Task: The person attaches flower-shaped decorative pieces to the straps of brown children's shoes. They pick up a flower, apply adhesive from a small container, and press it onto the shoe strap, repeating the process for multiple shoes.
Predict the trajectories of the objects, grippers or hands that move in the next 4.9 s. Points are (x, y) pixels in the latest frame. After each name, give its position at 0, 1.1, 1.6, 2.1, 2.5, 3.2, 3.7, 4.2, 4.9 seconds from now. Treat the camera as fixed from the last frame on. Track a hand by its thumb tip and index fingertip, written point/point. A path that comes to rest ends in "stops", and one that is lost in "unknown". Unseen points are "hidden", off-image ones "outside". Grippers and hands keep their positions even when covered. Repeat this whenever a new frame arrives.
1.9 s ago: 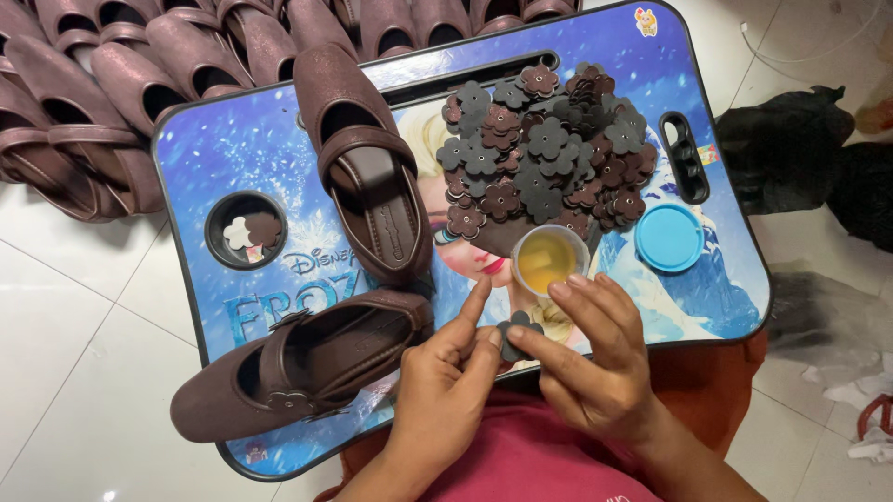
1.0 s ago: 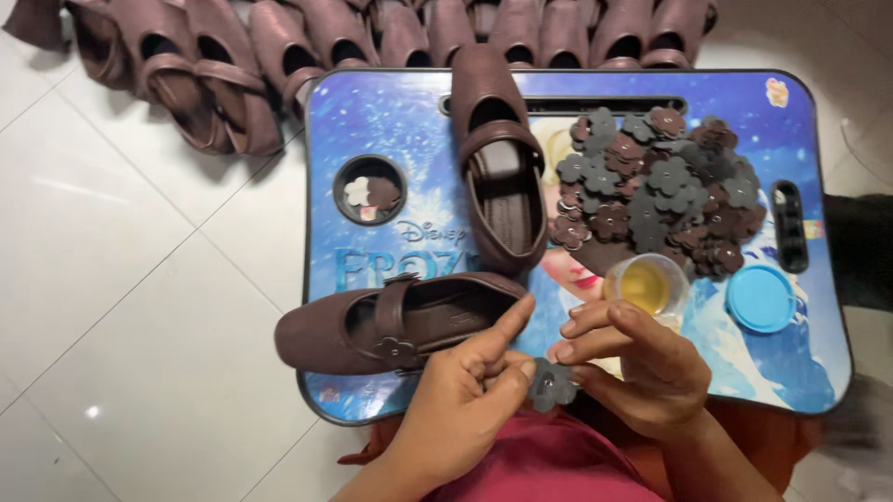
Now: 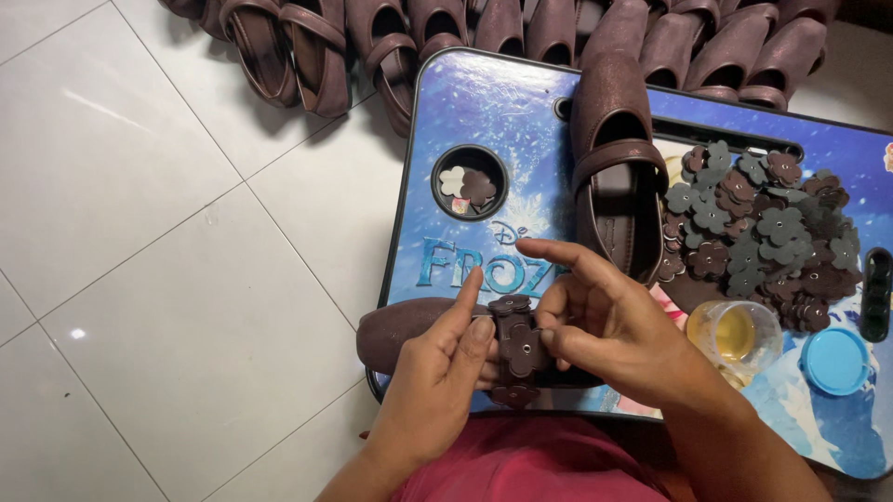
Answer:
brown strap shoe: (481, 346) (477, 371) (476, 372) (477, 369) (488, 368) (491, 376) (493, 362) (503, 344) (503, 347)
brown flower piece with grey back: (523, 349) (523, 400) (521, 404) (519, 401) (520, 394) (521, 406) (514, 397) (507, 388) (508, 383)
left hand: (485, 326)/(476, 274) (513, 405)/(480, 312) (513, 406)/(480, 317) (511, 402)/(479, 316) (511, 398)/(480, 314) (507, 410)/(487, 325) (516, 375)/(485, 297) (511, 347)/(487, 279) (517, 402)/(486, 274)
right hand: (547, 338)/(524, 251) (543, 395)/(517, 290) (543, 397)/(546, 292) (540, 386)/(546, 285) (555, 408)/(562, 351) (549, 407)/(567, 377) (531, 369)/(522, 333) (569, 363)/(644, 268) (554, 373)/(588, 325)

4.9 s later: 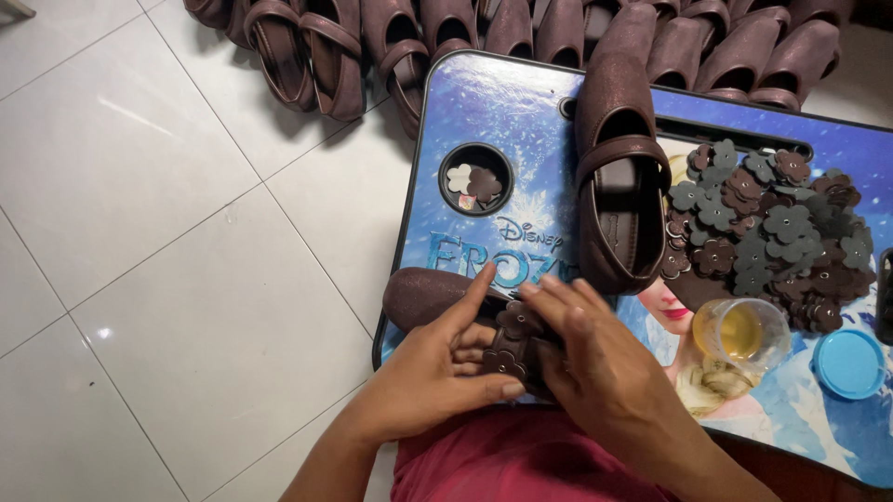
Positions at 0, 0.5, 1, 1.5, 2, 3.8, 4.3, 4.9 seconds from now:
brown strap shoe: (502, 335) (512, 341) (499, 326) (478, 309) (475, 312) hidden hidden hidden
brown strap shoe: (618, 172) (618, 172) (618, 172) (618, 172) (618, 172) (604, 188) (595, 199) (595, 199)
brown flower piece with grey back: (504, 365) (501, 364) (484, 346) (466, 303) (462, 302) hidden hidden hidden
left hand: (513, 386)/(486, 263) (421, 318)/(359, 265) (462, 295)/(345, 206) (465, 326)/(417, 298) (466, 335)/(435, 289) unknown
right hand: (551, 357)/(578, 301) (498, 388)/(544, 299) (584, 426)/(586, 372) (517, 364)/(585, 299) (498, 298)/(500, 249) (543, 323)/(572, 250) (746, 369)/(799, 339) (723, 372)/(761, 343)

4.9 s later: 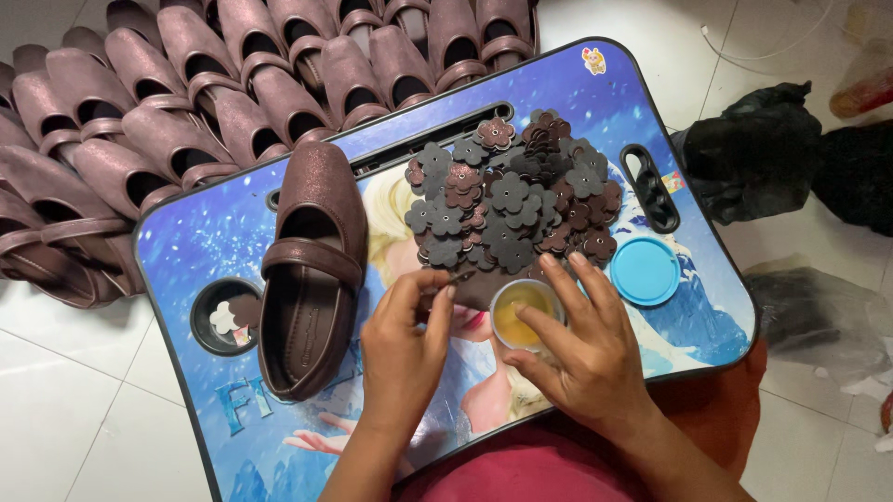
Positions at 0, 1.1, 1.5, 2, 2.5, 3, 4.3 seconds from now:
brown flower piece with grey back: (452, 282) (489, 356) (486, 359) (482, 360) (459, 350) stops
left hand: (448, 292)/(441, 280) (461, 367)/(446, 313) (457, 364)/(437, 307) (455, 360)/(435, 304) (433, 350)/(422, 307) (443, 360)/(433, 314) (442, 354)/(429, 309)
right hand: (504, 357)/(525, 309) (516, 385)/(490, 363) (509, 390)/(483, 371) (522, 377)/(501, 358) (534, 365)/(540, 335) (517, 364)/(529, 344) (506, 383)/(529, 318)

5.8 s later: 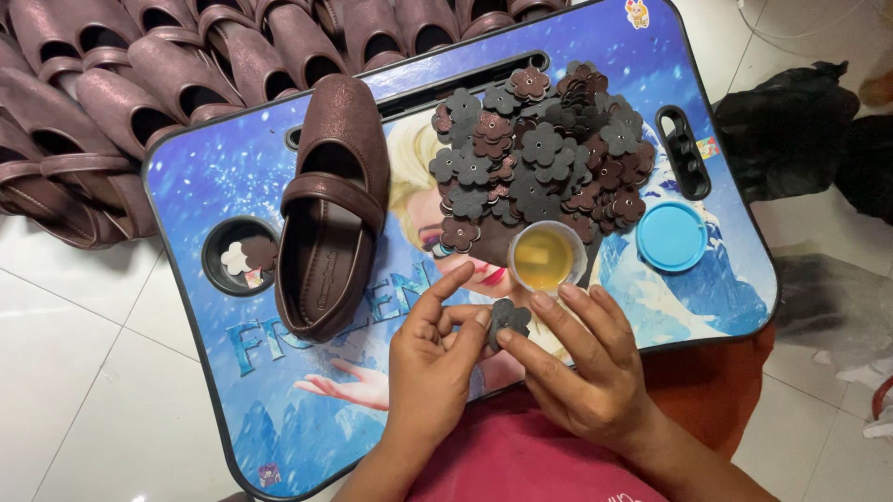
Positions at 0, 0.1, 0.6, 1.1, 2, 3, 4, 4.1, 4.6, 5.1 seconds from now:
brown strap shoe: (332, 208) (332, 208) (332, 208) (334, 209) (344, 288) (334, 283) (342, 291) (343, 294) (367, 318) (350, 315)
brown flower piece with grey back: (508, 322) (506, 329) (502, 334) (501, 304) (365, 342) (340, 321) (358, 324) (361, 330) hidden hidden
left hand: (483, 318)/(473, 271) (485, 320)/(473, 272) (479, 323)/(469, 272) (400, 272)/(365, 243) (310, 340)/(319, 331) (303, 308)/(326, 337) (352, 320)/(332, 335) (363, 330)/(338, 342) (411, 353)/(383, 374) (377, 360)/(350, 375)
right hand: (532, 353)/(509, 330) (539, 346)/(514, 321) (553, 337)/(547, 315) (526, 316)/(551, 255) (387, 340)/(371, 256) (359, 313)/(348, 242) (418, 326)/(414, 236) (425, 331)/(422, 242) (468, 361)/(483, 299) (493, 374)/(508, 345)

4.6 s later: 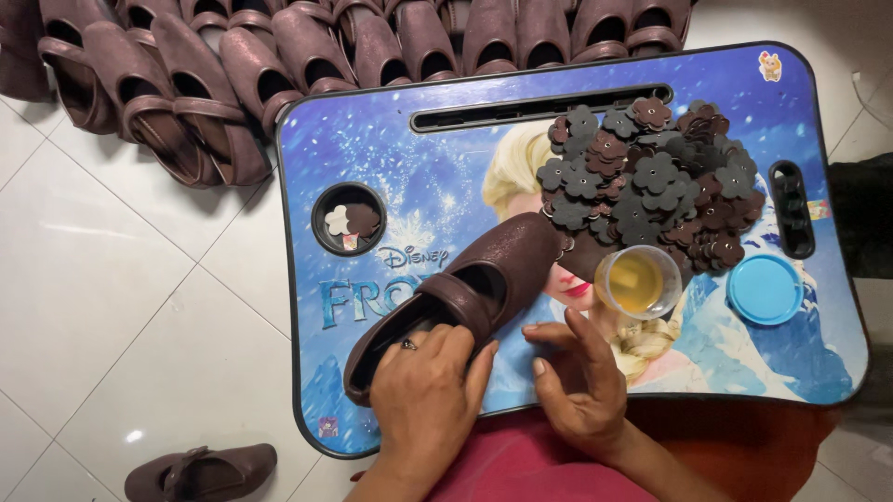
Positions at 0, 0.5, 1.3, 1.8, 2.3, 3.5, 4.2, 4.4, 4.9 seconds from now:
brown strap shoe: (453, 304) (432, 299) (436, 260) stops
brown flower piece with grey back: hidden hidden hidden hidden (573, 331) (576, 330) (575, 341) (576, 346) (552, 342)
left hand: (494, 346)/(465, 359) (455, 345)/(427, 354) (514, 305)/(475, 238) (607, 353)/(612, 326) (569, 337)/(568, 295) (561, 334)/(562, 296) (556, 345)/(554, 299) (554, 348)/(550, 297) (529, 346)/(523, 294)
right hand: (539, 367)/(573, 310) (563, 386)/(598, 358) (666, 225)/(692, 121) (733, 261)/(792, 193) (642, 331)/(670, 284) (631, 388)/(656, 351) (622, 377)/(601, 343) (610, 376)/(589, 342) (593, 385)/(571, 354)

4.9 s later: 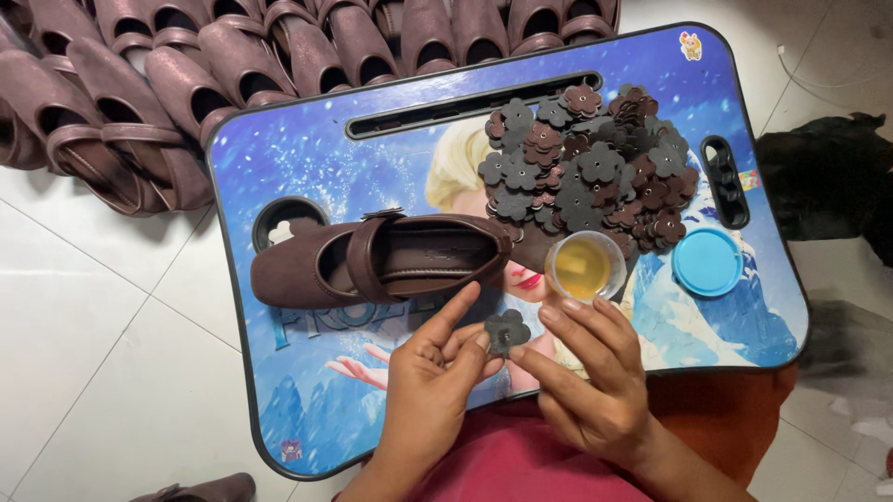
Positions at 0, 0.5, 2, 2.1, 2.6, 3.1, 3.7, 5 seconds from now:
brown strap shoe: (380, 261) (380, 261) (390, 335) (388, 336) (387, 347) (392, 347) (400, 346) (389, 251)
brown flower piece with grey back: (382, 213) (382, 213) hidden hidden hidden hidden hidden (403, 205)
brown flower piece with grey back: (507, 333) (480, 362) (427, 352) (424, 354) (418, 364) (419, 365) (425, 366) (405, 268)
left hand: (483, 340)/(475, 288) (452, 359)/(457, 310) (426, 397)/(398, 342) (428, 401)/(401, 348) (422, 399)/(402, 360) (421, 387)/(404, 355) (421, 371)/(400, 364) (415, 308)/(391, 274)
right hand: (546, 371)/(519, 343) (506, 353)/(516, 338) (456, 345)/(426, 271) (453, 343)/(419, 275) (445, 355)/(407, 288) (448, 357)/(408, 288) (447, 374)/(431, 273) (411, 284)/(415, 158)

